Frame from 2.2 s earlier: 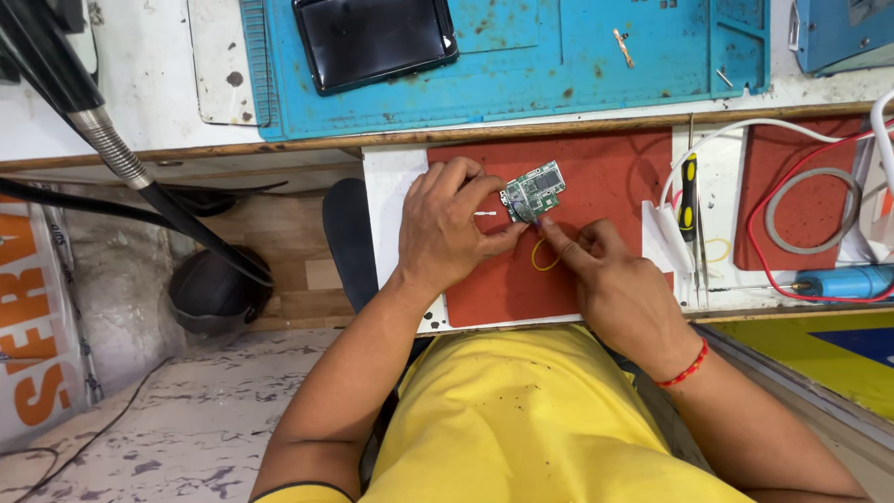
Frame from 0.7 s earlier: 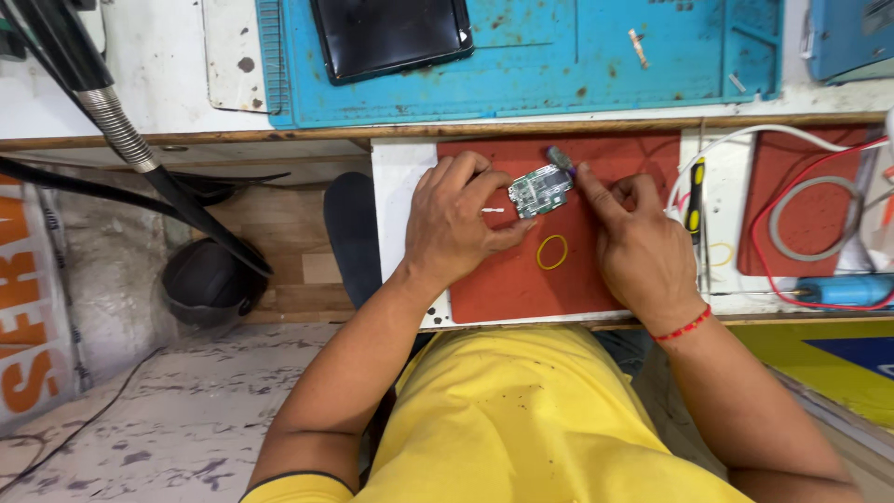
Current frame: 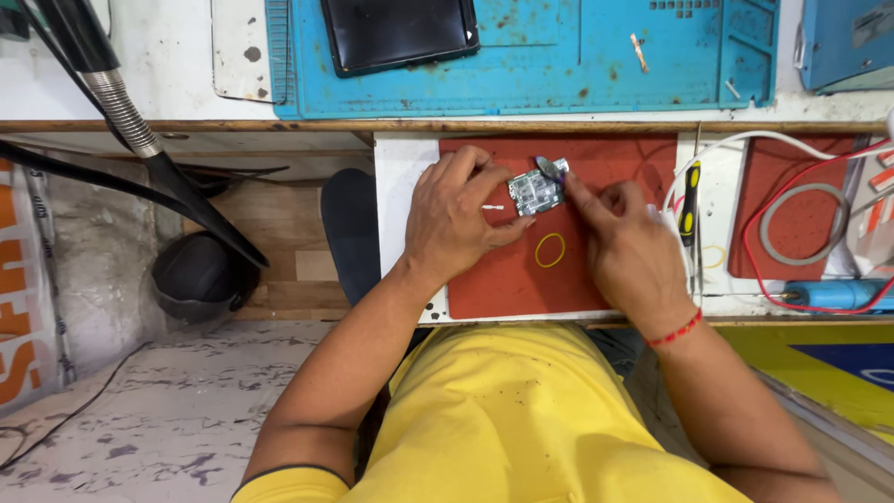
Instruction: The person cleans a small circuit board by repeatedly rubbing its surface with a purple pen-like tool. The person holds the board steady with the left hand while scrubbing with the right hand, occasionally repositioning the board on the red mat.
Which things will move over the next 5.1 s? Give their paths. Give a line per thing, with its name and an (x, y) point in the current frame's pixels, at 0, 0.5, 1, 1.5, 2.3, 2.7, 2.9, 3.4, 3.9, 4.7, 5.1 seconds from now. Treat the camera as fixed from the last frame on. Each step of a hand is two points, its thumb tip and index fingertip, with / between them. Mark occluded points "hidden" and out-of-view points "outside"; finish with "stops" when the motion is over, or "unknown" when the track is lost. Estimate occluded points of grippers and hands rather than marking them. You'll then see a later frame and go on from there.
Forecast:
purple toothbrush: (562, 180) (560, 198) (541, 207) (549, 215) (547, 207) (565, 193) (564, 189) (549, 210) (534, 215) (559, 207) (563, 189)
right hand: (597, 224)/(567, 178) (598, 246)/(565, 199) (581, 251)/(545, 208) (584, 264)/(549, 214) (581, 260)/(551, 206) (591, 247)/(568, 198) (598, 241)/(570, 194) (590, 250)/(551, 209) (582, 259)/(544, 217) (601, 241)/(570, 194) (592, 244)/(568, 188)

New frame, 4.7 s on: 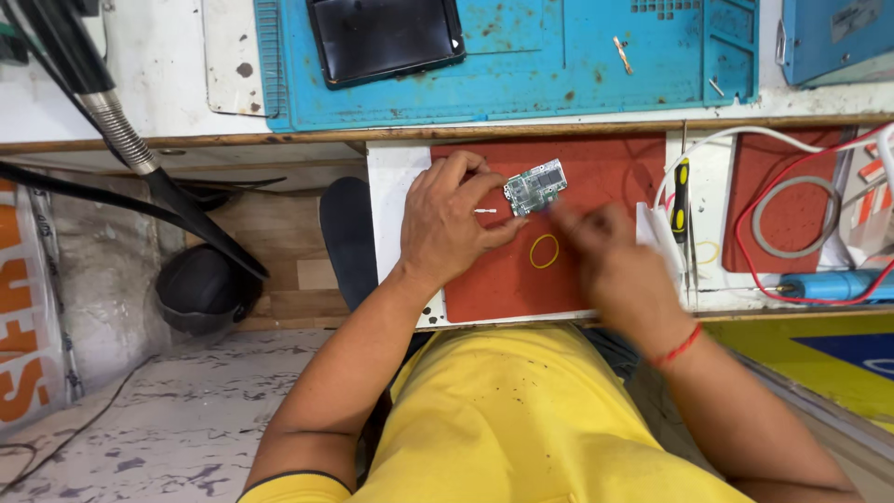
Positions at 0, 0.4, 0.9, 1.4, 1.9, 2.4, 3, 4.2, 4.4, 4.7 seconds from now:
purple toothbrush: (550, 208) (553, 190) (529, 213) (553, 190) (559, 176) (550, 184) (541, 206) (550, 197) (531, 227) (510, 232)
left hand: (517, 226)/(499, 184) (518, 223)/(502, 183) (514, 223)/(499, 181) (521, 228)/(497, 188) (518, 229)/(496, 190) (518, 225)/(498, 181) (518, 224)/(496, 182) (522, 229)/(502, 180) (536, 244)/(530, 216) (504, 243)/(513, 258)
right hand: (593, 240)/(561, 195) (585, 243)/(558, 189) (569, 260)/(534, 207) (586, 239)/(558, 188) (582, 226)/(566, 174) (579, 231)/(558, 186) (579, 250)/(544, 206) (569, 237)/(558, 187) (541, 246)/(561, 192) (551, 246)/(567, 180)

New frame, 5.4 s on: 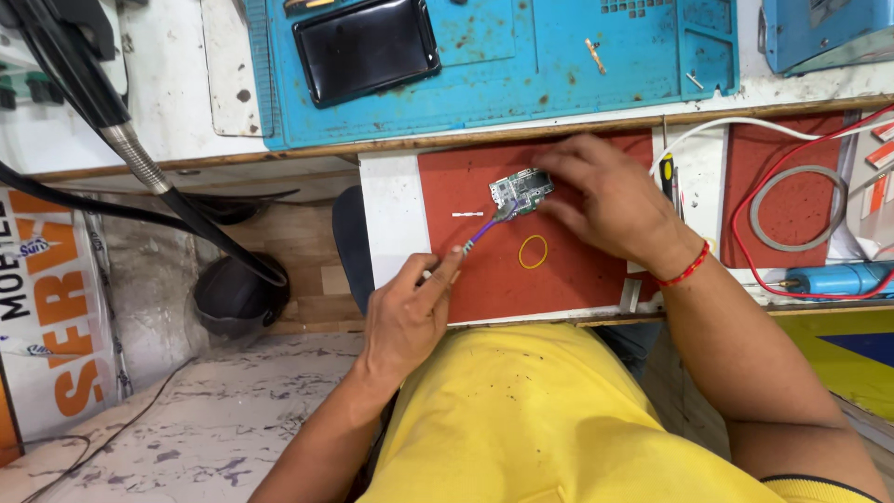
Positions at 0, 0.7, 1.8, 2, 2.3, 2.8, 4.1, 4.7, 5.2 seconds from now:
small green circuit board: (521, 190) (524, 191) (512, 212) (515, 212) (514, 211) (519, 205) (524, 208) (522, 200) (527, 205)
purple toothbrush: (468, 246) (496, 243) (499, 260) (502, 271) (504, 261) (496, 255) (472, 230) (493, 253) (464, 228)
left hand: (448, 281)/(460, 250) (471, 283)/(491, 239) (479, 306)/(489, 263) (484, 308)/(494, 269) (478, 302)/(491, 262) (475, 295)/(485, 251) (448, 285)/(464, 242) (461, 287)/(483, 251) (442, 269)/(453, 236)
right hand: (546, 206)/(538, 163) (552, 214)/(553, 163) (542, 231)/(545, 199) (542, 229)/(546, 196) (547, 227)/(547, 194) (546, 220)/(550, 193) (555, 224)/(542, 188) (553, 208)/(547, 175) (558, 212)/(550, 180)

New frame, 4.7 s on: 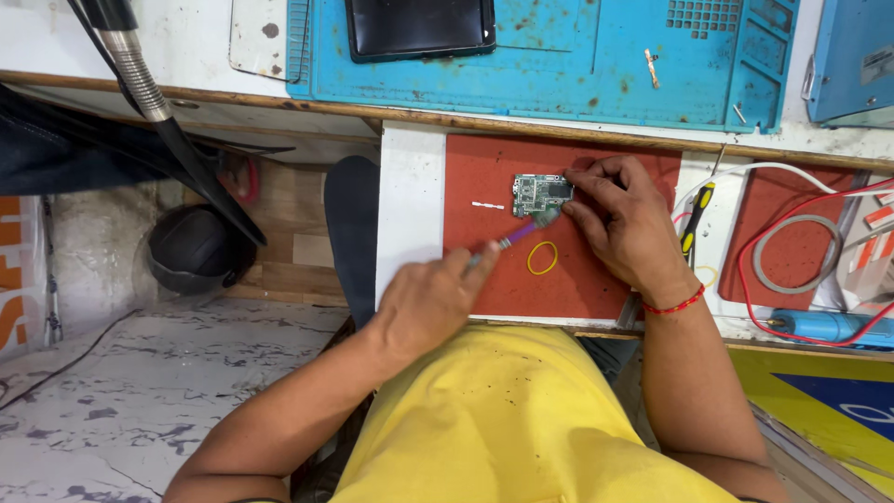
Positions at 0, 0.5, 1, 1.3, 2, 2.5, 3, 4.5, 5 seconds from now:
small green circuit board: (542, 196) (546, 202) (550, 201) (548, 198) (546, 203) (545, 199) (553, 181) (591, 98) (591, 110)
purple toothbrush: (500, 245) (475, 214) (502, 232) (497, 225) (485, 224) (555, 233) (636, 197) (638, 101) (634, 95)
left hand: (460, 274)/(490, 241) (445, 252)/(463, 220) (468, 266)/(496, 230) (461, 270)/(489, 233) (454, 264)/(475, 230) (531, 256)/(545, 248) (532, 210)/(531, 167) (573, 143)/(557, 92) (572, 151)/(552, 100)
right hand: (570, 209)/(571, 175) (574, 215)/(573, 180) (578, 215)/(578, 180) (580, 213)/(579, 179) (575, 218)/(575, 183) (544, 255)/(523, 232) (634, 221)/(630, 173) (669, 165)/(647, 103) (658, 159)/(635, 94)

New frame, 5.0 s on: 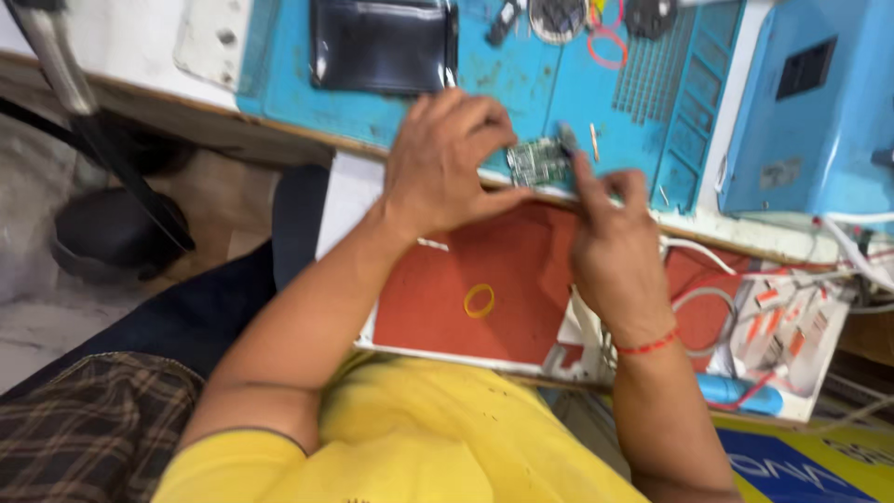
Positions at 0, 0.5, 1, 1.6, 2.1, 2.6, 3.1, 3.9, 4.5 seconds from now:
purple toothbrush: (576, 154) (580, 160) (536, 174) (546, 170) (533, 156) (540, 182) (520, 180) (565, 155) (534, 180)
left hand: (521, 194)/(507, 147) (524, 197)/(502, 147) (520, 188)/(505, 138) (511, 185)/(511, 119) (515, 184)/(524, 106) (511, 191)/(529, 117) (511, 189)/(528, 119) (519, 194)/(523, 136) (517, 188)/(508, 137)
right hand: (591, 211)/(577, 153) (591, 229)/(581, 169) (556, 224)/(539, 173) (575, 223)/(543, 166) (562, 213)/(544, 161) (555, 232)/(543, 178) (547, 251)/(521, 185) (566, 211)/(570, 156) (554, 232)/(538, 183)

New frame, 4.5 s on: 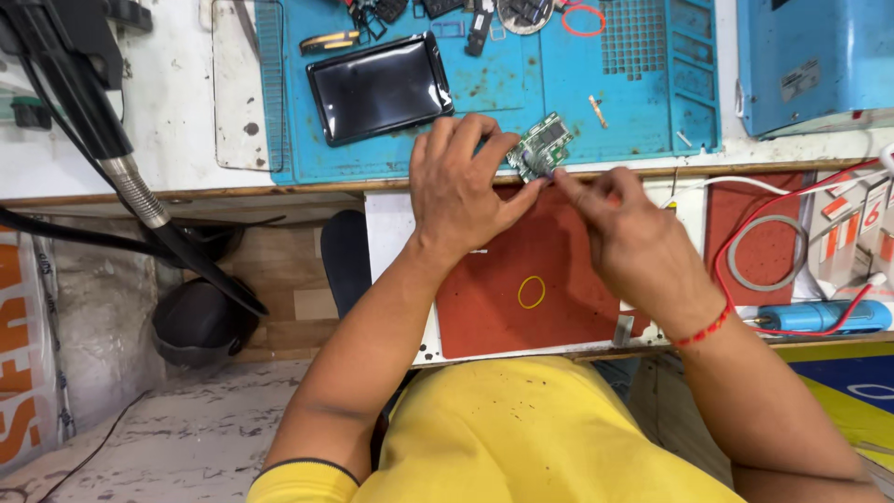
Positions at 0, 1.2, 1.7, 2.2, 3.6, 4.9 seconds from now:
purple toothbrush: (553, 173) (550, 163) (540, 160) (548, 149) (571, 129) (561, 165)
left hand: (539, 185)/(516, 141) (530, 188)/(507, 144) (529, 177)/(501, 134) stops
right hand: (589, 217)/(557, 175) (590, 205)/(554, 163) (588, 208)/(548, 166) (599, 186)/(553, 150) (592, 180)/(577, 129) (593, 212)/(565, 170)

